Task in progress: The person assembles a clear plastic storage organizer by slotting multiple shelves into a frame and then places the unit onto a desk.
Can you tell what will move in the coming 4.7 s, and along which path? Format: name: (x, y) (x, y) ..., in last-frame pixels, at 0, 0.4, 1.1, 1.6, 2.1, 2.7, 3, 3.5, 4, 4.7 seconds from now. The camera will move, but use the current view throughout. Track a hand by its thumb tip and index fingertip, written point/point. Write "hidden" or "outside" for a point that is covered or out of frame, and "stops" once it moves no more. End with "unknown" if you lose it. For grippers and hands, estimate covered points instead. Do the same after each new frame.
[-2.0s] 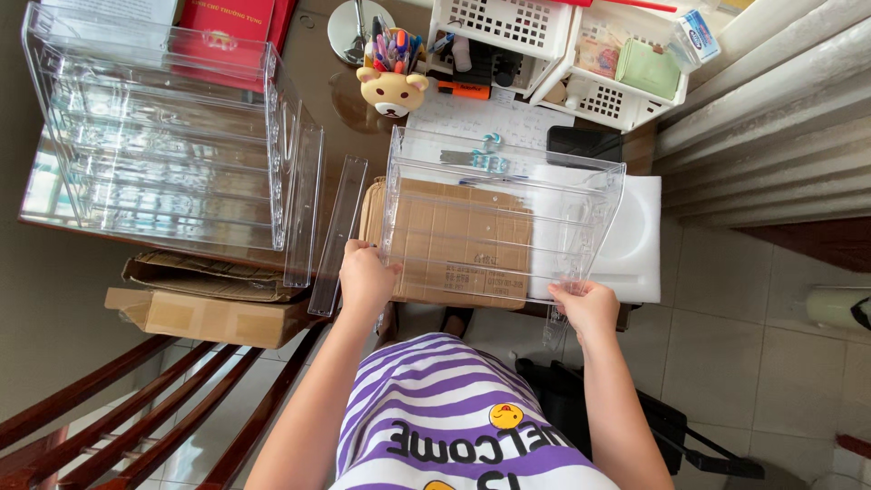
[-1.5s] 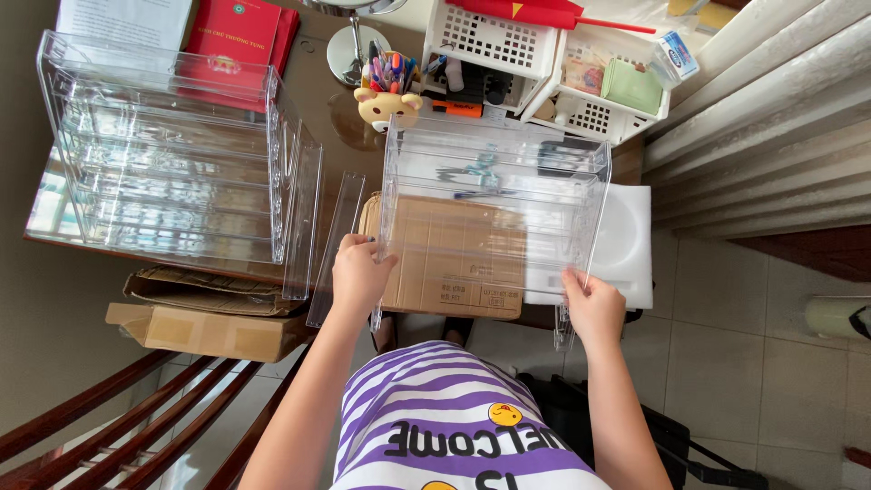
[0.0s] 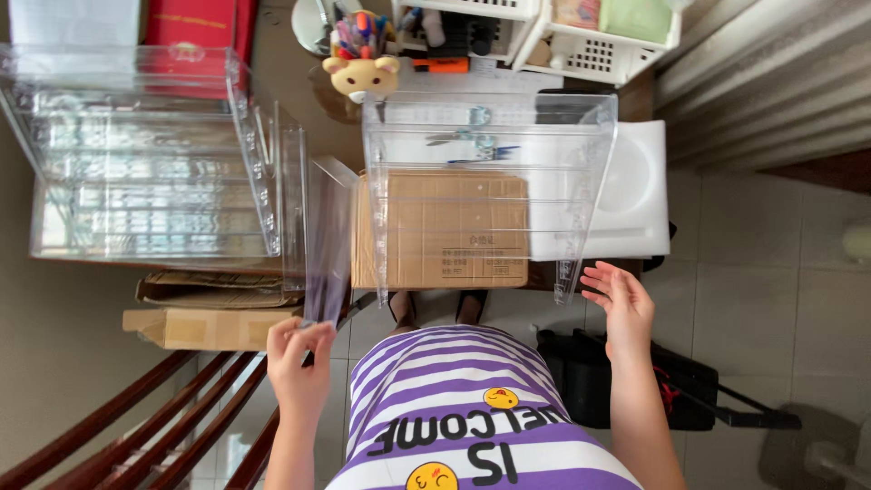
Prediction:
clear plastic shelf strip: (328, 245) (482, 290) (483, 278) (481, 277) (483, 279) (472, 276) (470, 276) (472, 284) stops
left hand: (328, 331)/(325, 323) (391, 324)/(414, 308) (405, 296)/(424, 287) (407, 300)/(424, 290) (417, 306)/(427, 293) (399, 275)/(375, 258) (398, 276)/(374, 262) (394, 277)/(368, 264) (394, 282)/(368, 265) (396, 284)/(381, 268)
right hand: (619, 271)/(599, 265) (597, 299)/(580, 298) (569, 292)/(571, 273) (568, 288)/(568, 278) (557, 273)/(566, 273) (556, 270)/(564, 274) (555, 274)/(563, 276) (554, 282)/(560, 286) (554, 284)/(560, 278) (554, 284)/(558, 274)

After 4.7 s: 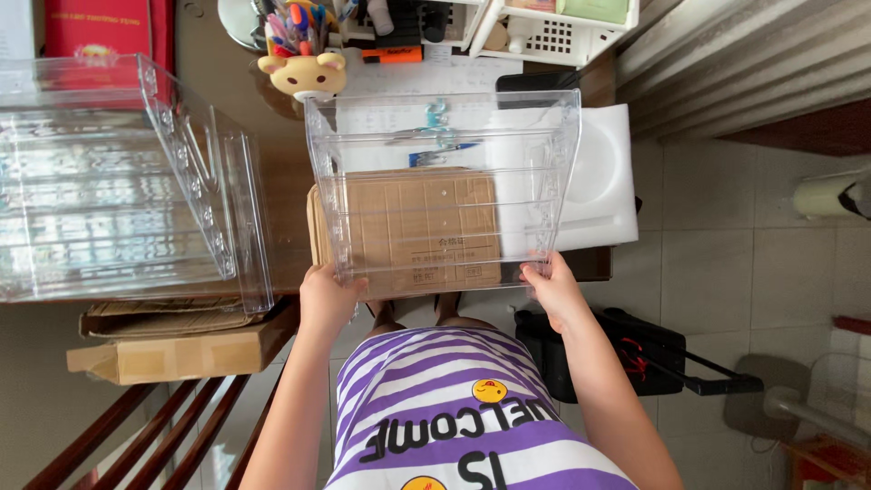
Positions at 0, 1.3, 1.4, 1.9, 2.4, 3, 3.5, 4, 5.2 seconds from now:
clear plastic organizer frame: (442, 191) (437, 186) (437, 183) (440, 184) (439, 184) (441, 180) (426, 178) (419, 176) (426, 183)
clear plastic shelf strip: (442, 276) (445, 278) (447, 276) (446, 277) (443, 272) (442, 269) (436, 260) stops
clear plastic shelf strip: (248, 222) (248, 222) (248, 222) (248, 222) (248, 222) (248, 222) (248, 222) (248, 222) (394, 287)
left hand: (364, 284)/(346, 270) (366, 288)/(348, 270) (368, 287)/(348, 269) (368, 289)/(348, 270) (364, 285)/(342, 272) (351, 267)/(342, 265) (351, 269)/(331, 264) (344, 270)/(326, 265) (338, 366)/(330, 364)
right hand: (526, 268)/(528, 257) (527, 263)/(530, 254) (529, 263)/(530, 254) (529, 263)/(529, 257) (524, 262)/(529, 261) (524, 258)/(527, 244) (512, 254)/(518, 240) (512, 251)/(518, 238) (562, 285)/(542, 288)

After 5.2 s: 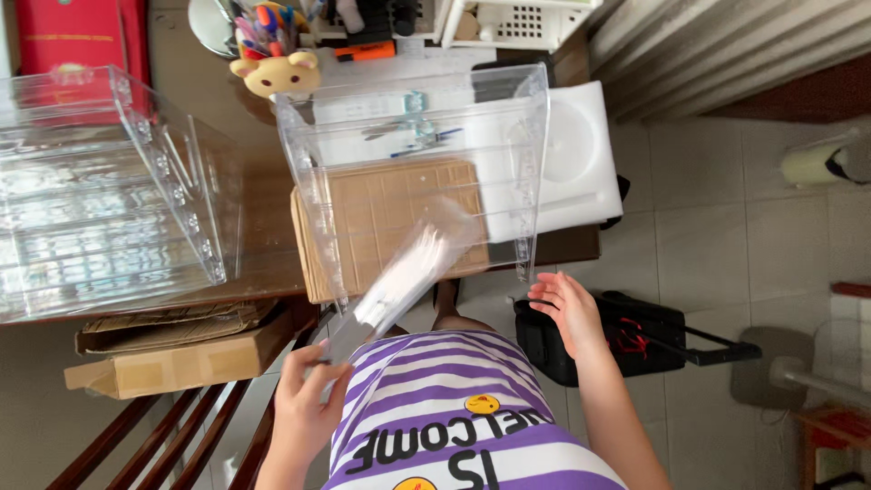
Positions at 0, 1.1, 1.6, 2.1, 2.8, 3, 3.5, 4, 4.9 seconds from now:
clear plastic organizer frame: (422, 184) (422, 184) (418, 181) (419, 186) (400, 184) (397, 177) (399, 177) (394, 177) (420, 186)
clear plastic shelf strip: (395, 286) (433, 288) (434, 288) (443, 291) (435, 286) (435, 280) (438, 276) (436, 274) (436, 289)
left hand: (343, 368)/(335, 367) (366, 322)/(374, 312) (375, 319)/(371, 306) (349, 300)/(343, 302) (340, 288)/(335, 296) (338, 286)/(338, 296) (339, 283)/(338, 295) (336, 285)/(337, 304) (365, 296)/(351, 315)
right hand: (562, 274)/(542, 278) (520, 283)/(529, 280) (517, 271)/(516, 257) (514, 275)/(513, 260) (506, 274)/(504, 256) (505, 271)/(504, 253) (505, 268)/(503, 251) (505, 266)/(503, 250) (513, 270)/(514, 257)

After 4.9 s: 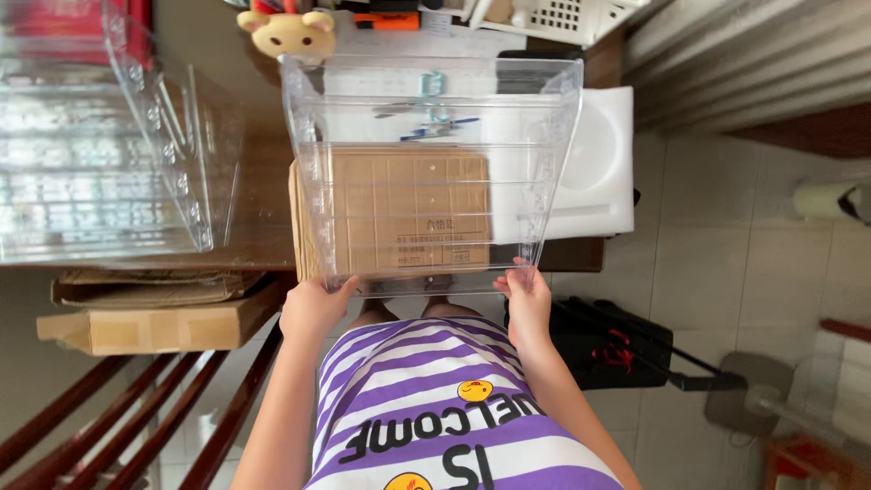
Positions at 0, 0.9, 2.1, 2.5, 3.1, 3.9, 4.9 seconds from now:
clear plastic organizer frame: (429, 174) (423, 173) (437, 182) (433, 186) (435, 181) (433, 190) (430, 195)
clear plastic shelf strip: (429, 259) (427, 258) (433, 270) (430, 270) (432, 269) (431, 270) (427, 277)
left hand: (356, 282)/(339, 300) (363, 285)/(331, 304) (348, 291)/(333, 307) (346, 290)/(326, 304) (353, 290)/(333, 303) (350, 292)/(325, 303) (329, 173)/(301, 161)
right hand: (510, 273)/(512, 260) (511, 274)/(513, 265) (509, 279)/(511, 273) (507, 280)/(507, 268) (507, 276)/(508, 272) (511, 281)/(515, 266) (528, 169)/(526, 163)

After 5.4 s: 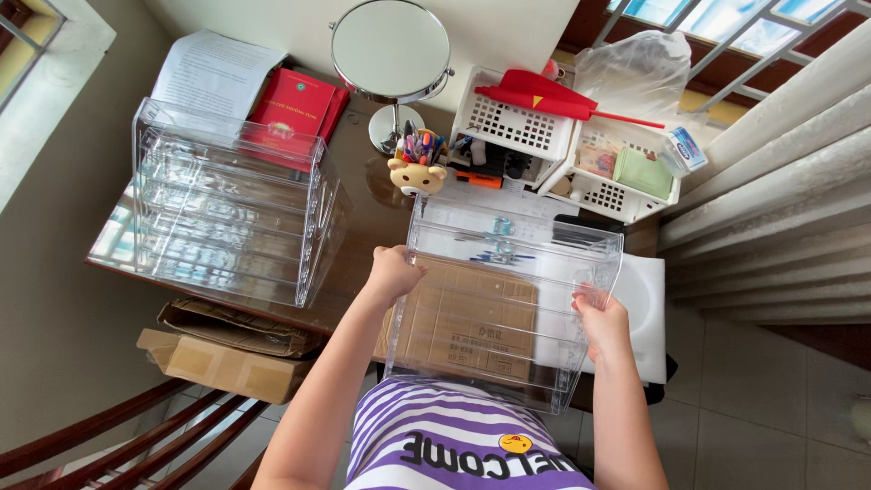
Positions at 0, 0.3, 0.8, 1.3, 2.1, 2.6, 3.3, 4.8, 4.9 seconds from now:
clear plastic organizer frame: (501, 302) (496, 300) (492, 306) (495, 307) (497, 309) (499, 301) (517, 313) (530, 309) (530, 309)
clear plastic shelf strip: (480, 369) (479, 370) (478, 370) (479, 370) (478, 371) (485, 360) (500, 377) (516, 381) (516, 381)
clear plastic shelf strip: (475, 389) (473, 390) (473, 390) (474, 390) (473, 391) (481, 379) (495, 398) (511, 404) (511, 404)
left hand: (426, 271)/(411, 254) (430, 269)/(414, 246) (430, 242)/(418, 243) (434, 214)/(422, 216) (435, 214)/(429, 207) (422, 219)/(414, 213) (438, 270)/(440, 270) (343, 317)/(359, 304) (337, 306)/(337, 294)
right hand: (577, 296)/(577, 288) (581, 292)/(584, 278) (580, 271)/(583, 262) (592, 251)/(587, 247) (593, 248)/(589, 245) (617, 263)/(604, 256) (629, 333)/(605, 319) (579, 369)/(569, 362) (638, 347)/(631, 337)

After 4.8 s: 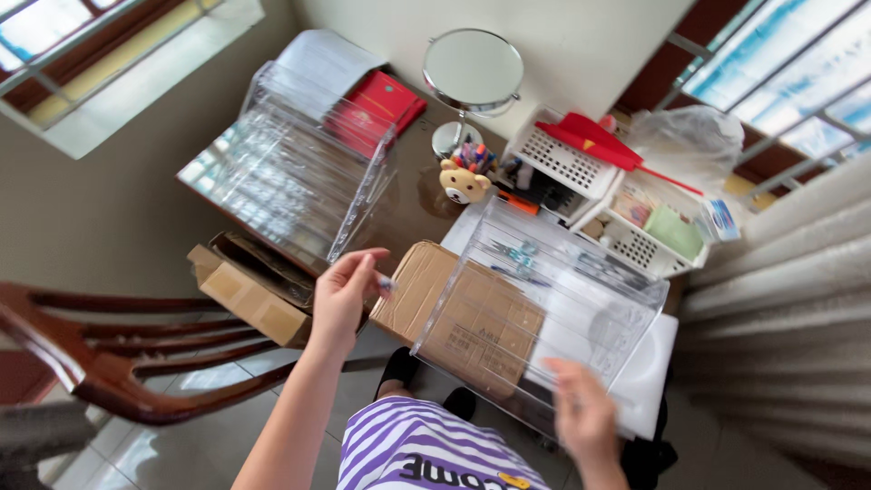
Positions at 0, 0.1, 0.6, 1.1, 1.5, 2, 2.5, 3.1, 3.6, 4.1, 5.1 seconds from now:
clear plastic organizer frame: (533, 320) (533, 320) (518, 310) (536, 326) (536, 326) (536, 326) (536, 326) (536, 326) (536, 326) (502, 315) (532, 303)
clear plastic shelf strip: (501, 374) (501, 374) (483, 370) (496, 389) (496, 389) (496, 389) (496, 389) (496, 389) (496, 389) (469, 377) (476, 369)
clear plastic shelf strip: (490, 392) (490, 392) (474, 388) (485, 407) (485, 407) (485, 407) (485, 407) (485, 407) (485, 407) (459, 394) (463, 387)
flat brown cardboard piece: (457, 320) (457, 320) (457, 320) (457, 320) (457, 320) (457, 320) (457, 320) (457, 320) (457, 320) (440, 318) (481, 322)
left hand: (368, 259)/(384, 254) (365, 258)/(368, 249) (445, 273)/(446, 263) (466, 285)/(465, 280) (557, 383)/(560, 375) outside outside (552, 478)/(555, 462) (390, 363)/(387, 347) (379, 296)/(364, 283) (408, 280)/(405, 273)
right hand: (560, 375)/(553, 367) (623, 378)/(620, 369) (599, 372)/(589, 361) outside outside outside outside outside (625, 432)/(624, 412) (584, 356)/(581, 347) (628, 372)/(615, 362)

